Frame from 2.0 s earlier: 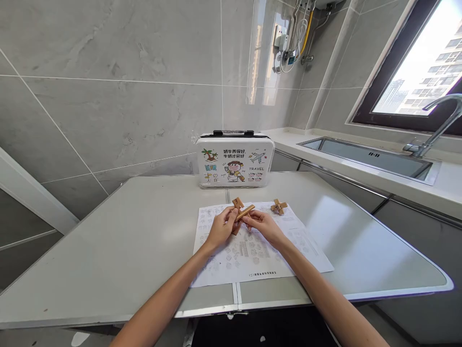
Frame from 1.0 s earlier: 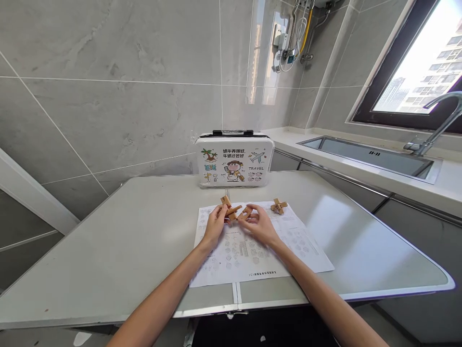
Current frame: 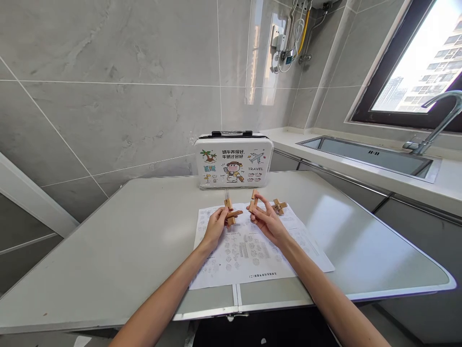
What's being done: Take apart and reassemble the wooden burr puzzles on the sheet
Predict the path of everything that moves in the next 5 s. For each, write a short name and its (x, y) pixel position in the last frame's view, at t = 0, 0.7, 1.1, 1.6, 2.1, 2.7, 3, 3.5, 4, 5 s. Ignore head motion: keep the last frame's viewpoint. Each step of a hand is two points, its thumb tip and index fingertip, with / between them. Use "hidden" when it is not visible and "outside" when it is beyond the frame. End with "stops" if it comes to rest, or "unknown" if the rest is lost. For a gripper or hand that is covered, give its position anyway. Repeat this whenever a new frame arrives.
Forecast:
dark wooden piece with side notch: (253, 201) (238, 212) (236, 215) (235, 217) (236, 221) (236, 220) (234, 221) (235, 222) (234, 224) hidden
left hand: (229, 207)/(233, 212) (231, 208)/(235, 212) (229, 208)/(233, 215) (231, 210)/(234, 215) (230, 206)/(233, 200) (227, 207)/(232, 206) (224, 208)/(232, 207) (227, 208)/(232, 208) (231, 208)/(234, 219) (248, 223)/(242, 204)
right hand: (255, 209)/(254, 196) (247, 215)/(239, 208) (247, 214)/(242, 210) (244, 218)/(240, 216) (244, 220)/(240, 217) (243, 222)/(241, 220) (242, 224)/(240, 222) (243, 223)/(240, 222) (243, 223)/(241, 223) (247, 218)/(243, 217)

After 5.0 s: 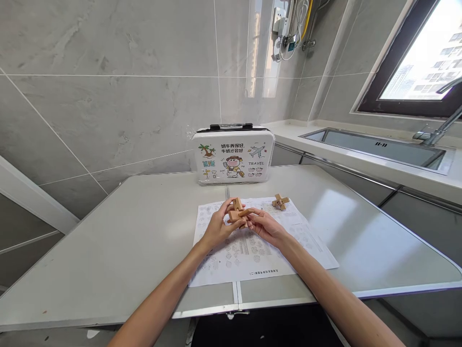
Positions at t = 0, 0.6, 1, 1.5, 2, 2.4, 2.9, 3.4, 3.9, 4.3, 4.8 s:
dark wooden burr puzzle: (238, 211) (243, 202) (262, 195) (259, 196) (255, 192) (260, 188) stops
left hand: (247, 220)/(241, 199) (240, 213)/(233, 196) (240, 218)/(236, 202) (238, 219)/(235, 204) (238, 220)/(235, 206) (238, 222)/(235, 207) (239, 224)/(239, 209) (236, 222)/(236, 208) (207, 204)/(203, 197) (194, 195)/(192, 193) (189, 199)/(183, 202)
right hand: (247, 214)/(242, 213) (251, 206)/(250, 205) (262, 200)/(265, 202) (252, 204)/(255, 205) (244, 207)/(243, 195) (250, 207)/(255, 193) (247, 217)/(241, 217) (247, 219)/(245, 226) (248, 220)/(249, 227) stops

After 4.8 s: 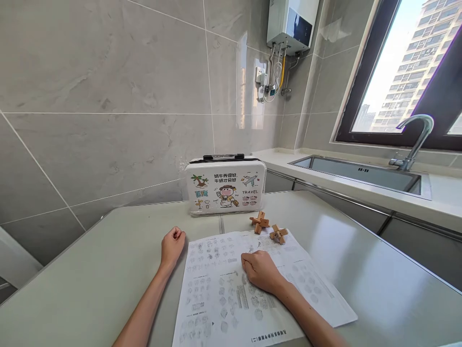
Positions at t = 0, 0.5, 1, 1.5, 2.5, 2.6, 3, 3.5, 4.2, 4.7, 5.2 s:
light wooden burr puzzle: (279, 234) (279, 234) (279, 235) (279, 234) (258, 226) (249, 232) (233, 245) (233, 249) (235, 249) (238, 248) (214, 240)
left hand: (183, 236)/(175, 240) (190, 237)/(179, 242) (191, 237)/(182, 243) (190, 235)/(181, 242) (224, 239)/(216, 246) (229, 239)/(226, 241) (237, 252)/(241, 240) (239, 259)/(241, 240) (245, 260)/(240, 240) (240, 247)/(243, 247) (219, 231)/(224, 234)
right hand: (248, 264)/(251, 272) (257, 249)/(256, 258) (265, 244)/(263, 237) (267, 241)/(271, 230) (256, 246)/(259, 235) (249, 253)/(251, 241) (244, 261)/(243, 254) (239, 254)/(239, 266) (238, 253)/(238, 251) (238, 261)/(239, 239) (238, 264)/(238, 243)

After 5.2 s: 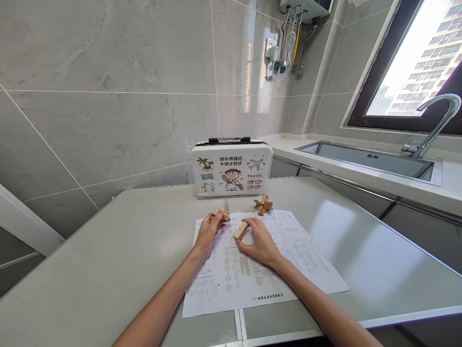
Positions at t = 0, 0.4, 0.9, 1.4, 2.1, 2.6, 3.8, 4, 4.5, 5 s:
dark wooden burr puzzle: (263, 204) (263, 204) (263, 204) (263, 204) (263, 204) (263, 204) (268, 204) (263, 205) (239, 240) (236, 235)
light wooden burr puzzle: (219, 217) (232, 220) (231, 221) (227, 219) (231, 204) (232, 208) (213, 205) (212, 201) stops
light wooden notched piece: (240, 229) (241, 233) (242, 235) (242, 235) (242, 235) (237, 231) (212, 217) (211, 216) stops
light wooden notched piece: hidden hidden (241, 212) (251, 215) (256, 221) (243, 223) (214, 214) stops
left hand: (223, 210)/(227, 213) (240, 225)/(240, 216) (239, 226)/(237, 216) (232, 236)/(228, 220) (233, 236)/(232, 218) (236, 241)/(236, 219) (217, 222)/(216, 212) (223, 224)/(224, 214) (244, 258)/(240, 219) (242, 250)/(236, 218)
right hand: (240, 239)/(241, 222) (237, 238)/(238, 223) (246, 220)/(242, 227) (255, 220)/(256, 223) (256, 229)/(260, 233) (248, 234)/(245, 234) (268, 206)/(273, 211) (265, 207)/(270, 209) (249, 230)/(247, 235) (248, 229)/(245, 226)

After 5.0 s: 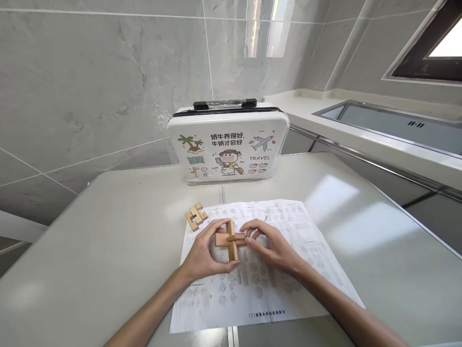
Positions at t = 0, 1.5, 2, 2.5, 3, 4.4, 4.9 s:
dark wooden burr puzzle: (231, 240) (233, 249) (230, 240) (231, 240) (231, 240) (220, 223) (219, 228)
dark wooden piece with side notch: (224, 239) (236, 252) (245, 219) (242, 223) (216, 229) stops
dark wooden piece with central slot: hidden hidden (231, 241) (232, 241) (232, 241) (260, 229) (261, 225)
left hand: (238, 264)/(231, 222) (236, 269)/(233, 225) (235, 254)/(228, 217) (236, 254)/(228, 218) (238, 257)/(228, 218) (221, 229)/(220, 223) (220, 232)/(220, 219)
right hand: (247, 240)/(242, 234) (248, 246)/(244, 251) (257, 218)/(255, 221) (252, 227)/(253, 229) (245, 246)/(241, 239) (267, 215)/(261, 215) (260, 217)/(259, 210)

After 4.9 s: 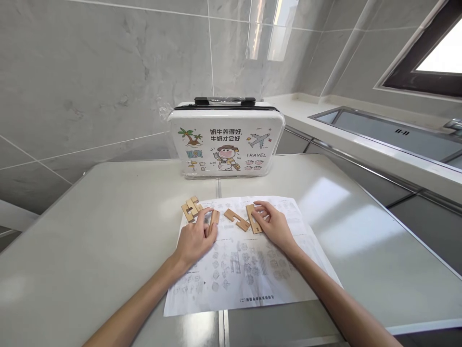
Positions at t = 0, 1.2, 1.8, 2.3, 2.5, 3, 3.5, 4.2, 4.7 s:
dark wooden burr puzzle: (214, 221) (199, 219) stops
dark wooden piece with central slot: (254, 219) (219, 229) (218, 225) stops
left hand: (214, 224)/(215, 212) (217, 234)/(228, 220) (229, 252)/(237, 254) (229, 251)/(236, 252) (229, 250)/(236, 252) (228, 249)/(237, 252) (227, 249)/(236, 252) (219, 230)/(226, 230) (203, 211)/(194, 193)
right hand: (253, 211)/(253, 205) (240, 229)/(237, 226) (241, 226)/(240, 228) stops

